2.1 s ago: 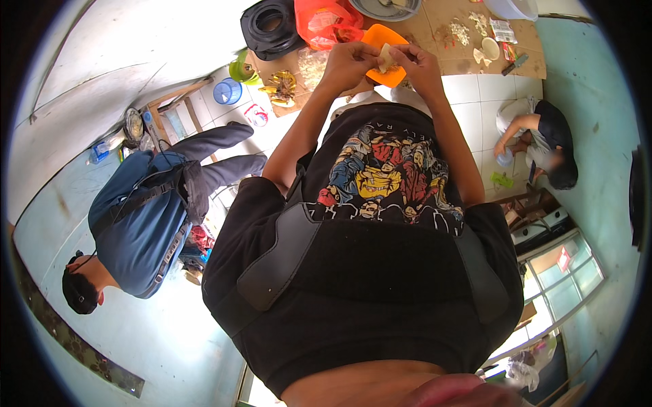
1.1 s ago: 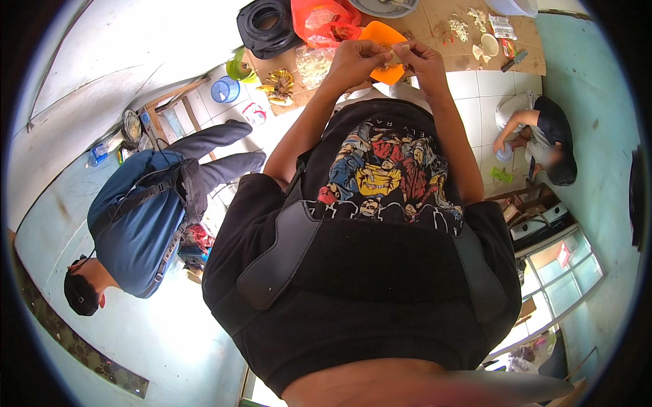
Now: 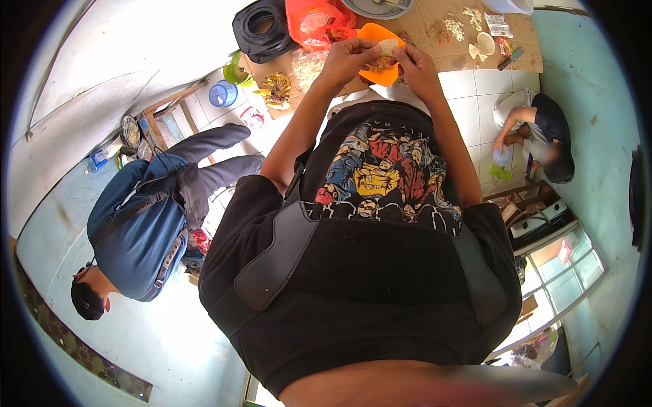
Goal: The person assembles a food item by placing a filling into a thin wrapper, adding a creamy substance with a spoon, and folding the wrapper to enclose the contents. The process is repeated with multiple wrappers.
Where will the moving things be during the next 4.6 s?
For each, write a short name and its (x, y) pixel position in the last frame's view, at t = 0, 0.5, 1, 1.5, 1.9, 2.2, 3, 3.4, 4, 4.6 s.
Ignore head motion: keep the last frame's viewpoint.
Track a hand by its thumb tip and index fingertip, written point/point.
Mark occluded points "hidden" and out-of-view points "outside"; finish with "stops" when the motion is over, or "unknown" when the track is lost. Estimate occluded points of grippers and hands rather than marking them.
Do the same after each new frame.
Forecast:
folded filled dumpling wrapper: (387, 48) (389, 54) (385, 48) (382, 55) (375, 52) (367, 47) (379, 44) (380, 42) (383, 48) (389, 47)
left hand: (380, 50)/(378, 49) (381, 59)/(378, 52) (387, 56)/(380, 45) (386, 62)/(380, 50) (371, 59)/(365, 47) (362, 53)/(358, 42) (379, 54)/(370, 37) (378, 51)/(375, 35) (385, 56)/(378, 43) (387, 56)/(381, 43)
right hand: (395, 50)/(391, 60) (399, 46)/(396, 51) (397, 50)/(397, 39) (391, 55)/(391, 49) (402, 49)/(400, 43) (387, 56)/(392, 42) (391, 55)/(394, 40) (393, 56)/(390, 40) (396, 62)/(398, 48) (400, 57)/(401, 47)

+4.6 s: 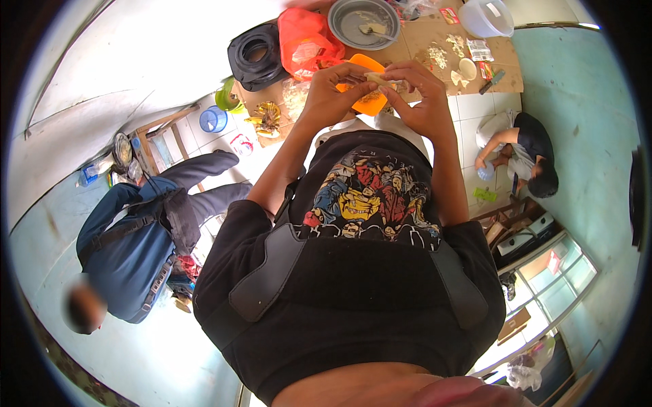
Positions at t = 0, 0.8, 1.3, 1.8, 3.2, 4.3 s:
left hand: (374, 88)/(369, 76) (379, 76)/(378, 75) (373, 74)/(370, 73) (371, 71)/(371, 71) (357, 69)/(362, 77) (372, 70)/(377, 73)
right hand: (386, 89)/(388, 79) (389, 81)/(390, 75) (385, 76)/(386, 73) (388, 74)/(390, 72) (386, 77)/(384, 86) (378, 89)/(382, 76)

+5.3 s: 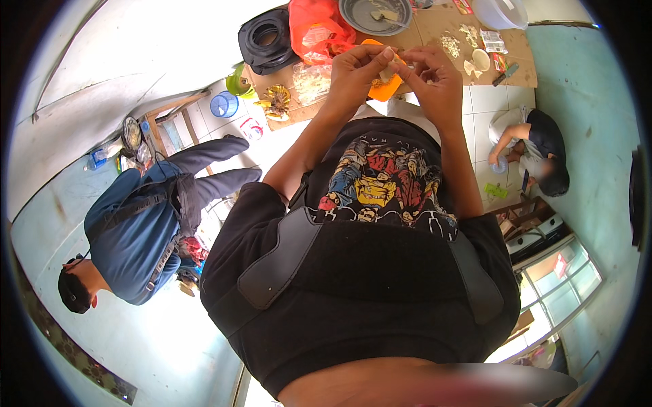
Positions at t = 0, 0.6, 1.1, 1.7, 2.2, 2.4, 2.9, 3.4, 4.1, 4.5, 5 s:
folded filled dumpling wrapper: (387, 69) (388, 57) (386, 59) (388, 62) (387, 56) (388, 58) (386, 58) (377, 48) (382, 57) (386, 66) (457, 85)
left hand: (388, 50)/(393, 51) (389, 55)/(390, 53) (391, 55)/(390, 55) (386, 53)/(388, 55) (386, 50)/(388, 51) (385, 50)/(389, 50) (383, 52)/(388, 51) (381, 52)/(382, 47) (384, 77)/(377, 67) (382, 74)/(371, 70) (372, 93)/(360, 101)
right hand: (399, 65)/(405, 57) (397, 66)/(395, 58) (399, 63)/(397, 60) (395, 61)/(395, 57) (396, 60)/(398, 55) (396, 59)/(397, 53) (393, 60)/(395, 51) (392, 56)/(394, 54) (388, 56)/(382, 50) (392, 61)/(386, 61) (454, 82)/(453, 81)

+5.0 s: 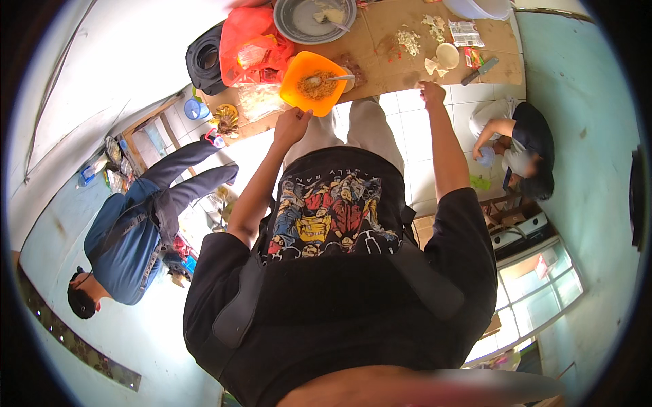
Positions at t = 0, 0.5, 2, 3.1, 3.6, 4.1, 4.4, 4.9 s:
folded filled dumpling wrapper: (420, 86) (428, 65) stops
round thin dough wrapper: hidden hidden (360, 93) (315, 43) (302, 36) (296, 38) stops
metal spoon with creamy paste: (334, 22) (334, 22) (334, 22) (334, 22) (334, 22) (334, 21) (322, 12) (324, 15)
left hand: (311, 111)/(303, 118) (307, 99)/(297, 89) (325, 103)/(324, 102) (310, 48)/(310, 48) (292, 33)/(303, 29) (303, 40)/(298, 32) (295, 37)/(300, 33) (289, 38)/(295, 35)
right hand: (418, 82)/(417, 80) (423, 71)/(430, 63) (355, 98)/(360, 91) (319, 39)/(325, 39) (325, 39)/(326, 25) (347, 28)/(347, 22) (330, 16)/(329, 12) (329, 19)/(331, 10)

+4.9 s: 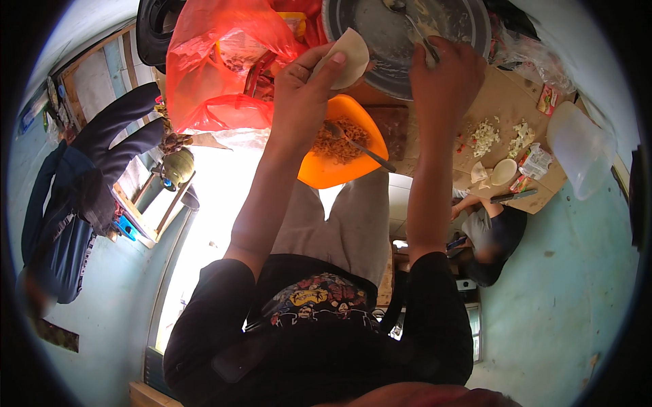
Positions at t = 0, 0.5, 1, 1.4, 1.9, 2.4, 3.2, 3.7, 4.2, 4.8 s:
round thin dough wrapper: (345, 59) (346, 63) (359, 72) (368, 74) (398, 69) (408, 75) (355, 59) (359, 63) (395, 71) (409, 101)
metal spoon with creamy paste: (420, 35) (423, 30) (447, 17) (468, 53) (480, 98) (479, 108) (461, 68) (469, 68) (503, 116) (486, 138)
left hand: (340, 53)/(352, 45) (346, 60)/(353, 53) (369, 79)/(363, 63) (368, 72)/(366, 65) (394, 57)/(401, 52) (396, 60)/(411, 57) (353, 64)/(359, 37) (363, 78)/(364, 48) (398, 73)/(413, 53) (401, 95)/(419, 76)
right hand: (425, 48)/(438, 38) (431, 43)/(434, 33) (453, 23)/(447, 17) (476, 66)/(474, 56) (511, 119)/(499, 101) (516, 134)/(504, 114) (478, 75)/(472, 67) (471, 76)/(471, 65) (533, 156)/(523, 132) (527, 177)/(516, 153)

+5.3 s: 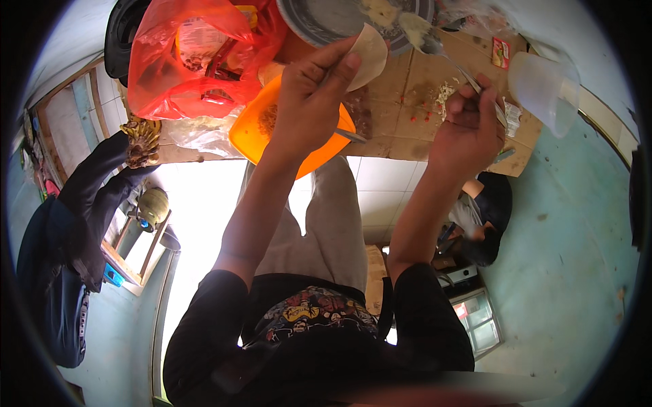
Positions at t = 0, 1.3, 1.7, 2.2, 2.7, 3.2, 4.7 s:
round thin dough wrapper: (366, 56) (323, 32) (342, 29) (347, 40) (349, 49) (350, 58) (318, 57)
metal spoon with creamy paste: (461, 71) (452, 51) (429, 61) (440, 56) (443, 50) (440, 46) (430, 17)
left hand: (359, 54)/(369, 37) (330, 57)/(326, 17) (349, 54)/(343, 15) (351, 61)/(349, 19) (350, 69)/(349, 28) (344, 78)/(350, 36) (311, 72)/(315, 36)
right hand: (493, 92)/(475, 76) (476, 66)/(465, 54) (464, 71)/(448, 61) (475, 65)/(460, 54) (480, 61)/(463, 51) (480, 53)/(462, 44) (436, 26)/(435, 24)

